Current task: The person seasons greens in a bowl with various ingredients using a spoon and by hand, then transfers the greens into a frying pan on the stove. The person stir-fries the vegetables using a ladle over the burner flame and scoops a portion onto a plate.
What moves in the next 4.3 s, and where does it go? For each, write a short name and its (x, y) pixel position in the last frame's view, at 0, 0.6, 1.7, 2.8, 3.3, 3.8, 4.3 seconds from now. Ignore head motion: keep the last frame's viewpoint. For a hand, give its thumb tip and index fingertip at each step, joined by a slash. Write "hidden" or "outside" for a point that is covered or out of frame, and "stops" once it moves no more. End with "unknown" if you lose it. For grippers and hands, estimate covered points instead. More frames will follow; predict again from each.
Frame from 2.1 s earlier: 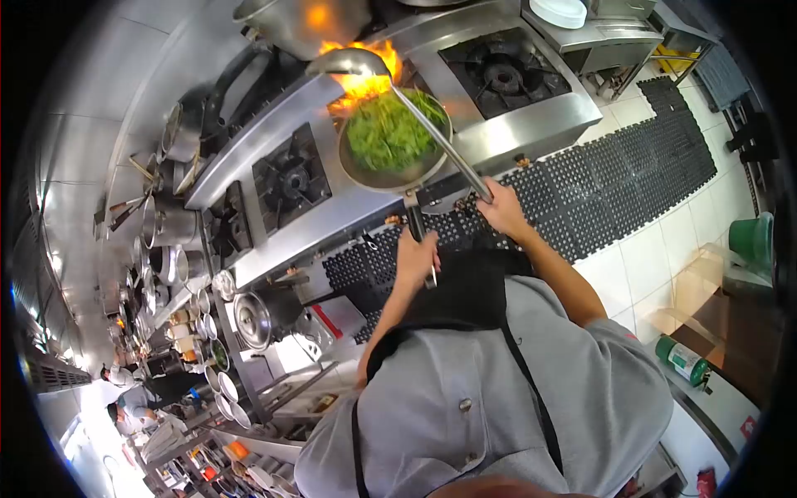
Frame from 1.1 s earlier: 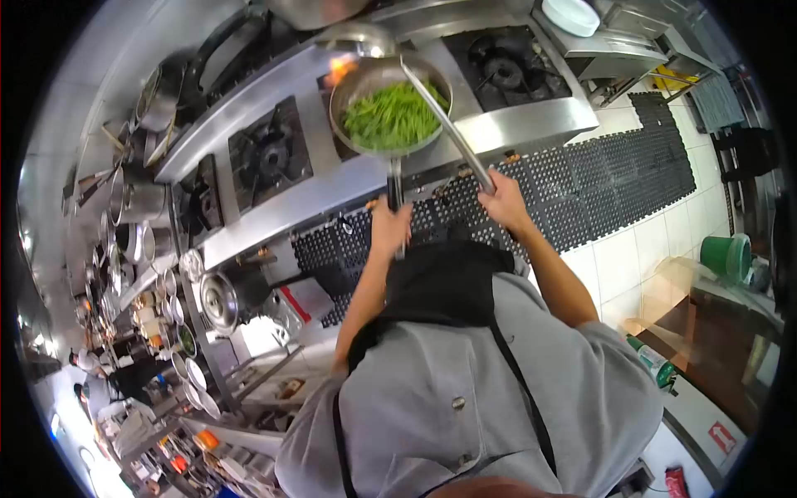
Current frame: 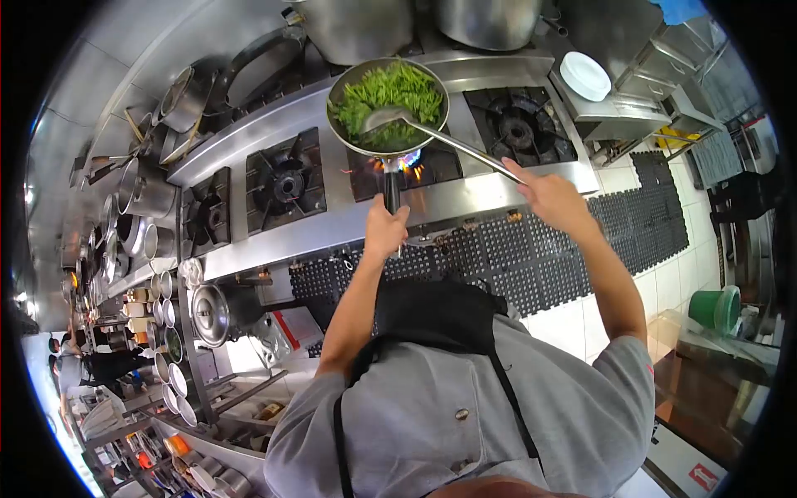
frying pan with green vegetables: (389, 110) (406, 149) (392, 140) (392, 148) (391, 159) (389, 159) (390, 176)
long metal ladle: (455, 143) (459, 173) (461, 173) (452, 189) (441, 182) (457, 188) (469, 174)
left hand: (406, 208)/(395, 205) (426, 239)/(417, 238) (413, 241)/(404, 237) (415, 248)/(406, 245) (414, 249)/(404, 250) (414, 248)/(404, 248) (418, 272)/(409, 266)
right hand: (522, 189)/(507, 160) (527, 246)/(521, 212) (535, 223)/(521, 196) (515, 246)/(502, 219) (496, 235)/(486, 207) (521, 254)/(515, 223) (512, 249)/(512, 220)

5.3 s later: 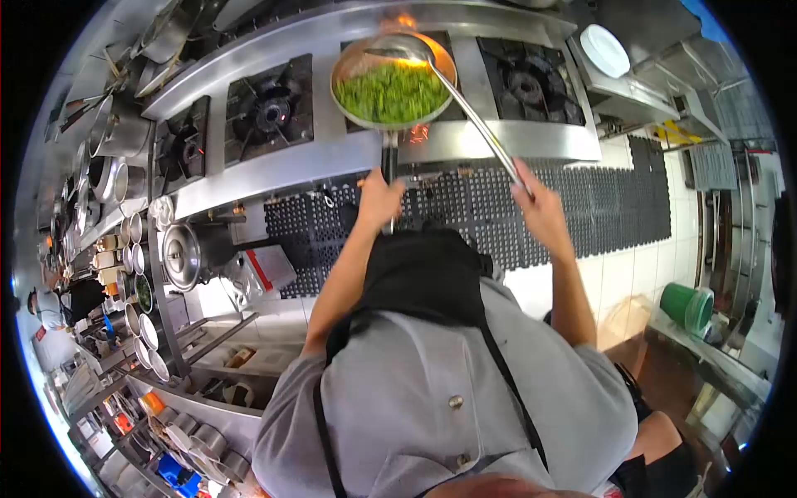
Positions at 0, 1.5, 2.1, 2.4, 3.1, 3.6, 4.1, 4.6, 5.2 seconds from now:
frying pan with green vegetables: (392, 83) (408, 89) (410, 84) (409, 80) (410, 75) (399, 85) (392, 115) (385, 62) (386, 74)
long metal ladle: (463, 105) (457, 128) (463, 117) (480, 135) (456, 113) (477, 101) (463, 115) (463, 97) (454, 136)
left hand: (402, 185)/(395, 172) (409, 190)/(398, 191) (410, 185)/(399, 181) (411, 179)/(398, 180) (411, 172)/(399, 168) (410, 187)/(407, 193) (409, 221)/(406, 224) (406, 175)/(400, 177) (404, 182)/(399, 183)
right hand: (516, 191)/(517, 164) (504, 187)/(501, 160) (513, 186)/(511, 157) (524, 197)/(522, 167) (487, 180)/(487, 152) (495, 191)/(504, 192) (525, 204)/(528, 196) (530, 170)/(531, 141) (517, 210)/(520, 180)

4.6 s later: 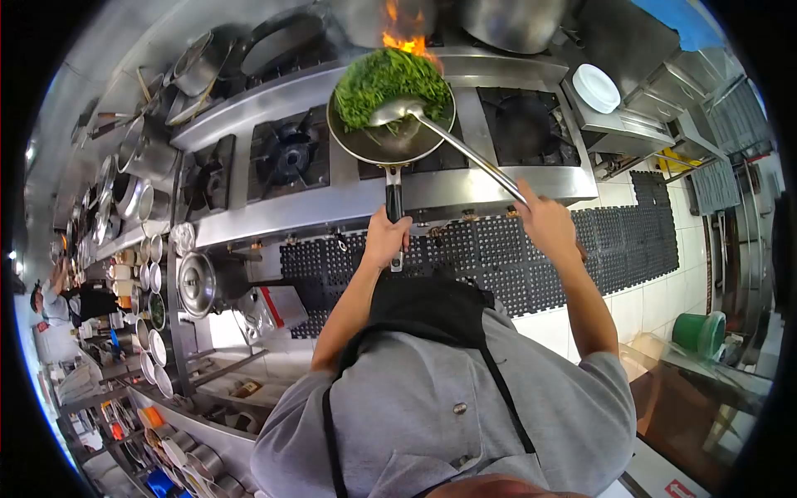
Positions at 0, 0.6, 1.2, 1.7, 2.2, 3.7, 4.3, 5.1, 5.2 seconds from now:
frying pan with green vegetables: (391, 115) (393, 126) (398, 139) (403, 152) (399, 151) (397, 151) (387, 142) stops
long metal ladle: (458, 144) (452, 181) (445, 169) (466, 175) (460, 177) (456, 155) (463, 186) (454, 186) (449, 198)
left hand: (410, 217)/(405, 218) (408, 223)/(404, 224) (419, 227)/(414, 227) (406, 236)/(403, 237) (403, 250)/(402, 245) (401, 248)/(396, 250) (406, 243)/(399, 243) stops
right hand: (520, 207)/(520, 180) (510, 245)/(512, 217) (484, 229)/(487, 208) (506, 219)/(507, 206) (507, 223)/(504, 206) (512, 202)/(508, 185) (524, 234)/(522, 211) (495, 234)/(495, 208) (498, 254)/(500, 228)

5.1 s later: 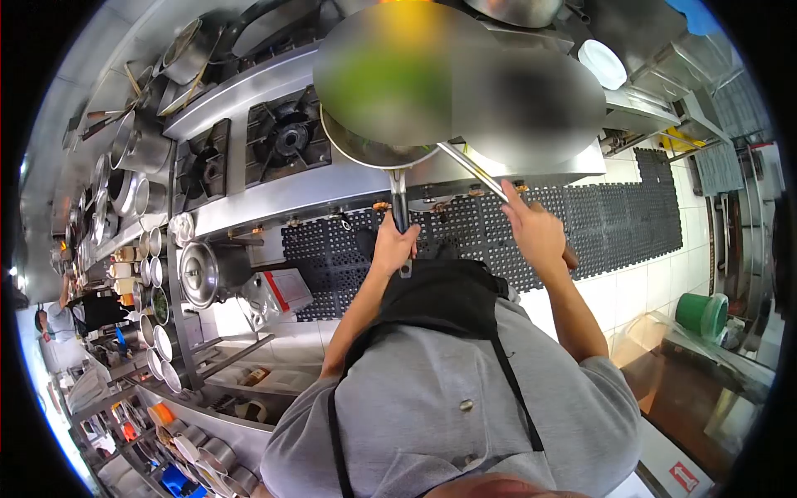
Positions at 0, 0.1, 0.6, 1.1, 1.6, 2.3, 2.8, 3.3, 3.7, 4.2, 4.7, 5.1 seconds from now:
frying pan with green vegetables: (387, 115) (390, 113) (398, 141) (403, 112) (405, 131) (415, 102) (408, 127) (401, 96) (394, 87) (398, 93) (411, 97) (407, 124)
long metal ladle: (464, 161) (459, 173) (466, 174) (437, 147) (470, 152) (464, 128) (477, 120) (474, 130) (464, 103) (461, 115) (456, 128) (476, 156)
left hand: (417, 220)/(408, 218) (413, 219)/(405, 218) (417, 242)/(413, 239) (410, 214)/(402, 213) (408, 230)/(405, 232) (414, 192)/(409, 199) (410, 221)/(407, 220) (412, 194)/(408, 189) (417, 200)/(410, 194) (418, 215)/(409, 205) (427, 199)/(417, 198) (416, 218)/(408, 211)
right hand: (508, 210)/(508, 182) (512, 231)/(513, 203) (514, 230)/(514, 204) (485, 201)/(485, 184) (515, 200)/(514, 181) (508, 179)/(507, 162) (526, 174)/(525, 154) (552, 175)/(544, 156) (536, 160)/(531, 126) (529, 175)/(526, 150) (507, 195)/(509, 176) (521, 195)/(521, 178)

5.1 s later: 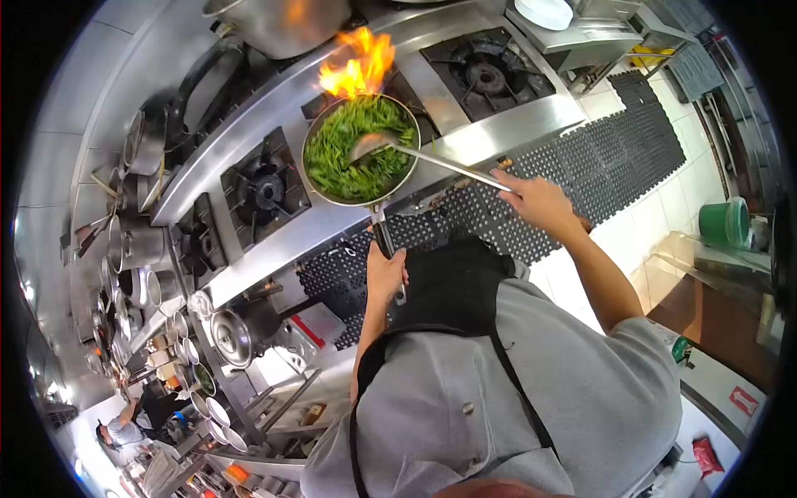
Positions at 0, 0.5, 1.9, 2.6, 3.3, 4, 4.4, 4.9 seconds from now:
frying pan with green vegetables: (361, 151) (352, 130) (337, 123) (338, 120) (352, 122) (360, 122) (358, 123) (364, 142)
long metal ladle: (438, 161) (419, 146) (379, 153) (409, 167) (413, 143) (415, 117) (408, 144) (428, 129)
left hand: (402, 240)/(393, 235) (397, 216)/(385, 217) (368, 211)/(367, 213) (366, 212)/(364, 214) (376, 210)/(373, 216) (384, 208)/(381, 212) (391, 207)/(387, 213) (412, 228)/(409, 233)
right hand: (497, 185)/(493, 166) (484, 188)/(480, 169) (423, 228)/(426, 204) (443, 234)/(445, 206) (475, 191)/(470, 168) (473, 160)/(465, 137) (455, 204)/(461, 193) (481, 195)/(487, 196)

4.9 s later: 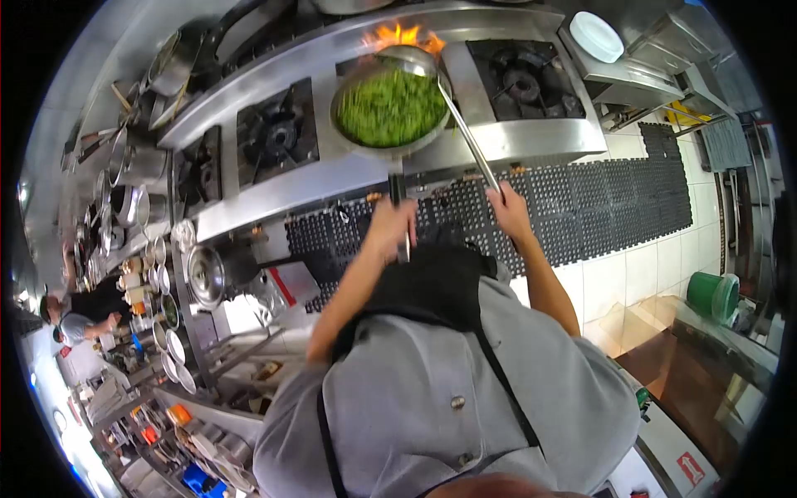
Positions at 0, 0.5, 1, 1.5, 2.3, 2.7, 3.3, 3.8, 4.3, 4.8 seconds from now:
frying pan with green vegetables: (391, 107) (382, 106) (358, 81) (360, 110) (370, 101) (380, 98) (363, 120) (355, 129) (366, 114) (367, 103)
long metal ladle: (455, 113) (444, 104) (429, 93) (435, 140) (433, 147) (418, 134) (408, 108) (465, 96) (438, 119) (427, 135)
left hand: (415, 201)/(410, 206) (407, 211)/(405, 222) (401, 198)/(393, 191) (388, 223)/(379, 226) (399, 205)/(393, 206) (406, 191)/(399, 192) (402, 195)/(392, 194) (402, 194)/(395, 196) (407, 191)/(396, 191) (404, 183)/(393, 183)
right hand: (489, 190)/(494, 193) (501, 180)/(507, 181) (509, 153)/(514, 133) (516, 195)/(514, 169) (502, 211)/(505, 186) (472, 192)/(476, 170) (452, 147)/(454, 129) (529, 158)/(531, 141) (490, 170)/(493, 149) (489, 197)/(487, 173)

